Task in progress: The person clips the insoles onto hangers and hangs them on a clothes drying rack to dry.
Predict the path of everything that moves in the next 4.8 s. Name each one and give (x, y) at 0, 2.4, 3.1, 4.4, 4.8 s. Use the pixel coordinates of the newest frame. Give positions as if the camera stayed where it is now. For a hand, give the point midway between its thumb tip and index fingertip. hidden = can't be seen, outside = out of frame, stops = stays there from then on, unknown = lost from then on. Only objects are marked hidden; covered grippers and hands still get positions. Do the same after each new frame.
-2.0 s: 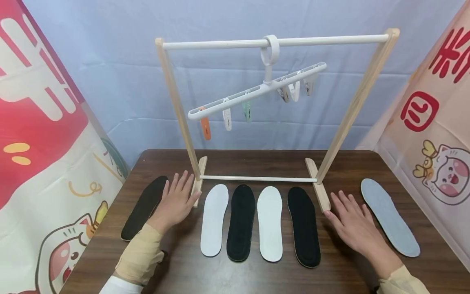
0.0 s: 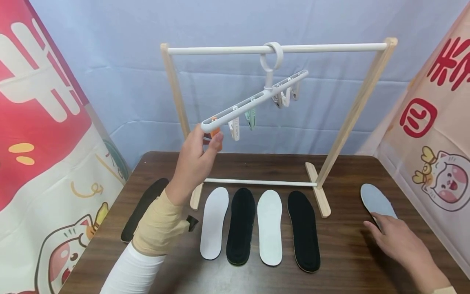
gray-blue insole: (383, 212) (385, 219) (381, 217) (356, 217) (345, 215)
right hand: (373, 216) (403, 229) (397, 221) (367, 216) (356, 215)

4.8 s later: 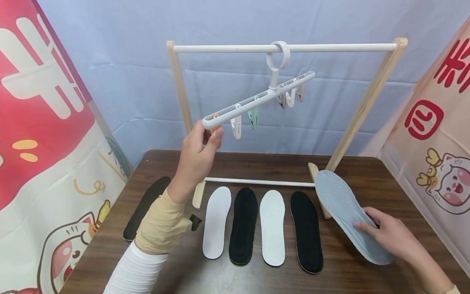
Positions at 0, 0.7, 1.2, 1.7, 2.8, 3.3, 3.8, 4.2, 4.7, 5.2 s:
gray-blue insole: (350, 217) (334, 218) (325, 218) (318, 216) (309, 214) (305, 210) (297, 209) (288, 208) (278, 206) (272, 206)
right hand: (360, 217) (342, 220) (334, 222) (327, 219) (318, 216) (315, 212) (307, 213) (299, 212) (290, 211) (285, 211)

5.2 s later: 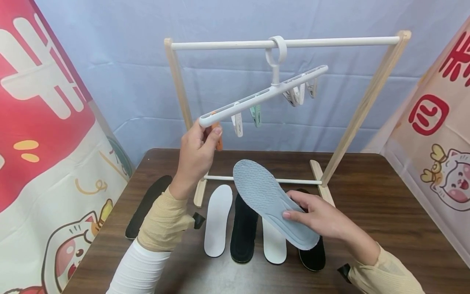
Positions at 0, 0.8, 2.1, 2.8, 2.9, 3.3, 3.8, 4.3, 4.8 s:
gray-blue insole: (272, 204) (260, 203) (249, 196) (243, 194) (243, 194) (241, 194) (240, 195) stops
right hand: (286, 210) (274, 208) (262, 203) (254, 199) (253, 198) (252, 198) stops

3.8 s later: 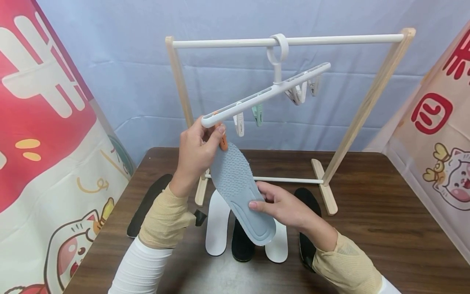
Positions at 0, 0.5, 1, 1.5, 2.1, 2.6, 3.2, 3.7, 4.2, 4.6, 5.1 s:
gray-blue insole: (241, 194) (240, 194) (238, 195) (236, 193) (232, 187) (229, 181) (226, 180) (224, 178) (222, 174) (220, 174) (216, 174)
left hand: (228, 121) (228, 124) (227, 123) (227, 121) (225, 121) (226, 123) (226, 129) (226, 128) (225, 130) stops
right hand: (251, 198) (250, 199) (249, 198) (248, 198) (248, 197) (253, 197) (265, 198) (275, 199) (285, 200) (291, 202) (303, 204)

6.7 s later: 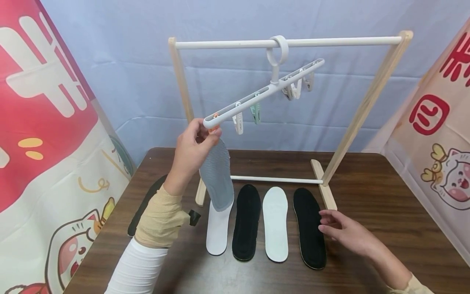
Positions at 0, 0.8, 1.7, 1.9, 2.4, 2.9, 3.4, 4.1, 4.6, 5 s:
gray-blue insole: (218, 174) (224, 170) (224, 170) (226, 174) (226, 174) (226, 174) (226, 174) (226, 174) (213, 166) (215, 163)
left hand: (222, 131) (225, 132) (222, 138) (220, 139) (218, 148) (231, 152) (242, 150) (249, 138) (246, 125) (247, 119)
right hand: (324, 220) (326, 223) (322, 225) (319, 227) (319, 229) (319, 224) (319, 222) (320, 225) stops

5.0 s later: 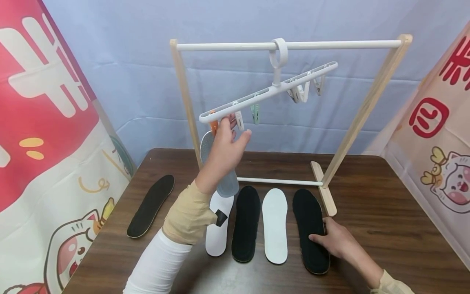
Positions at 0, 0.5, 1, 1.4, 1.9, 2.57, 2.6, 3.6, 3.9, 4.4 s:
gray-blue insole: (215, 163) (208, 159) (208, 158) (205, 157) (202, 155) (197, 158) stops
black insole: (311, 231) (310, 231) (311, 231) (309, 230) (309, 228) (303, 223) (303, 223) (293, 215) (289, 214) (284, 208)
left hand: (247, 120) (244, 115) (244, 111) stops
right hand: (320, 228) (320, 231) (320, 232) (318, 227) (317, 226) (314, 225) (314, 225) (303, 217) (298, 215) (293, 210)

